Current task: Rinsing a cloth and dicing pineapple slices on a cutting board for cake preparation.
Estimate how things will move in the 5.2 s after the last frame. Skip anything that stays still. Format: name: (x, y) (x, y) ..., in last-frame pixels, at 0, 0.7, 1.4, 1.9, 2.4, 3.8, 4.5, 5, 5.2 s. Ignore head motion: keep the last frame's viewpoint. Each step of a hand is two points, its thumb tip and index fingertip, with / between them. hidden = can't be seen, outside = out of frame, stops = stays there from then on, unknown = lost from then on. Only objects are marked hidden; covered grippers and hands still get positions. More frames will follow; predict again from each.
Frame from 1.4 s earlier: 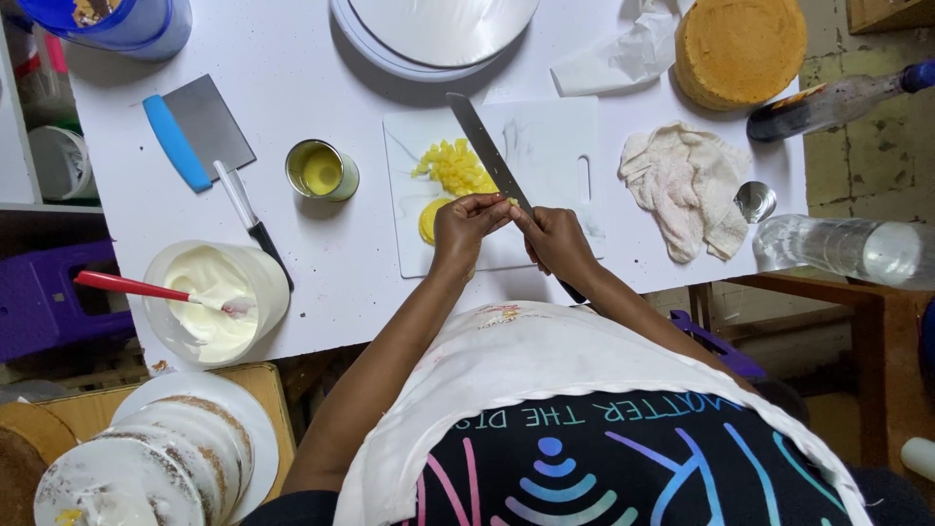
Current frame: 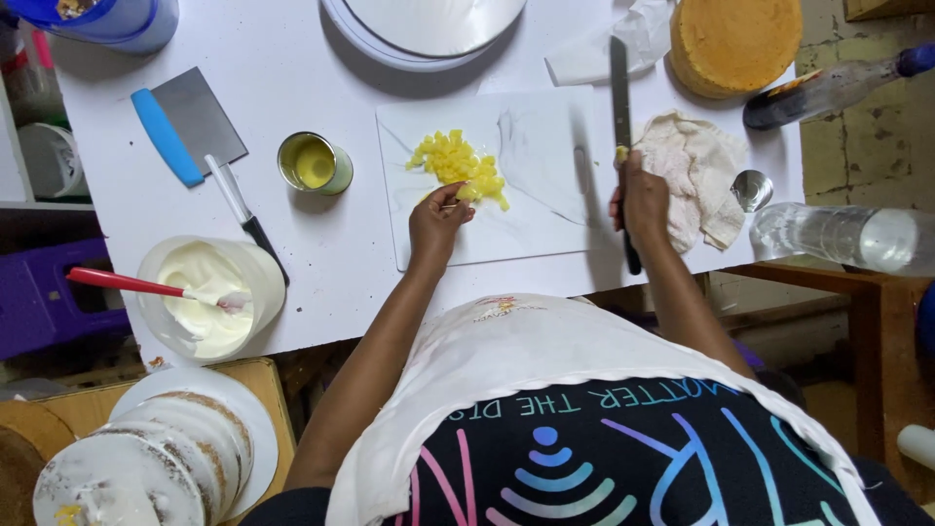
long knife with black handle: (624, 153) (528, 237) (511, 223) (508, 230) (529, 215) (546, 242) (522, 226) (534, 219) (523, 217)
pineapple ring slice: (451, 203) (434, 219) (453, 211) (456, 206) (458, 229) (465, 214) (464, 209) stops
small pineapple scrap: (621, 153) (637, 179) stops
left hand: (465, 205)/(461, 185) (428, 217)/(393, 191) (447, 220)/(440, 204) (450, 227)/(454, 215) (452, 243)/(448, 226) (460, 215)/(463, 204) stops
right hand: (628, 155)/(612, 201) (547, 246)/(528, 224) (538, 248)/(508, 216) (539, 243)/(505, 219) (561, 232)/(528, 209) (568, 248)/(535, 230) (533, 229)/(496, 216) (548, 223)/(514, 212) (538, 221)/(503, 211)

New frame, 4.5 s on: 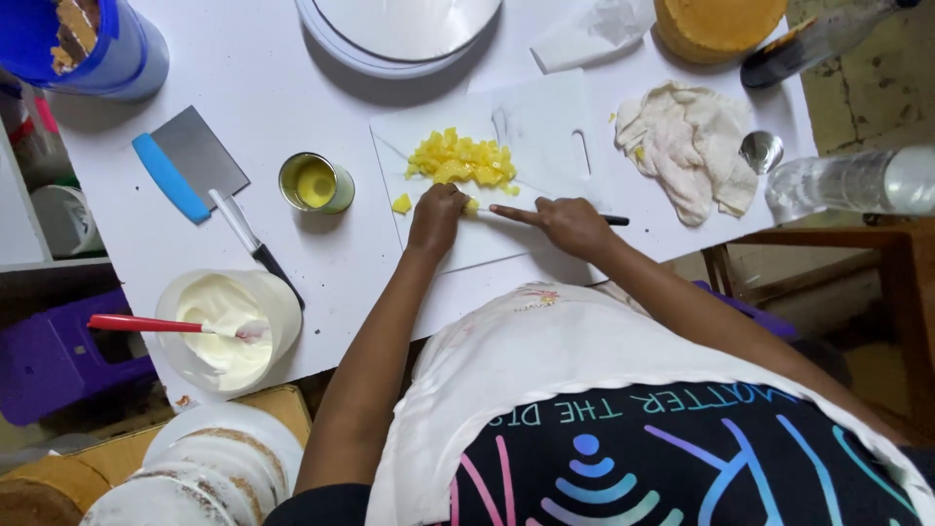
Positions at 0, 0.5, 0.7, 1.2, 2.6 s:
long knife with black handle: (529, 215) (540, 208) (530, 207) (565, 202) (535, 216)
left hand: (466, 202)/(462, 207) (462, 209)/(464, 208) (464, 206)/(467, 208) (477, 207)/(466, 194) (470, 196)/(464, 185)
right hand: (541, 216)/(502, 208) (555, 210)/(519, 202) (545, 208)/(508, 203) (601, 221)/(563, 202) (567, 231)/(527, 202)

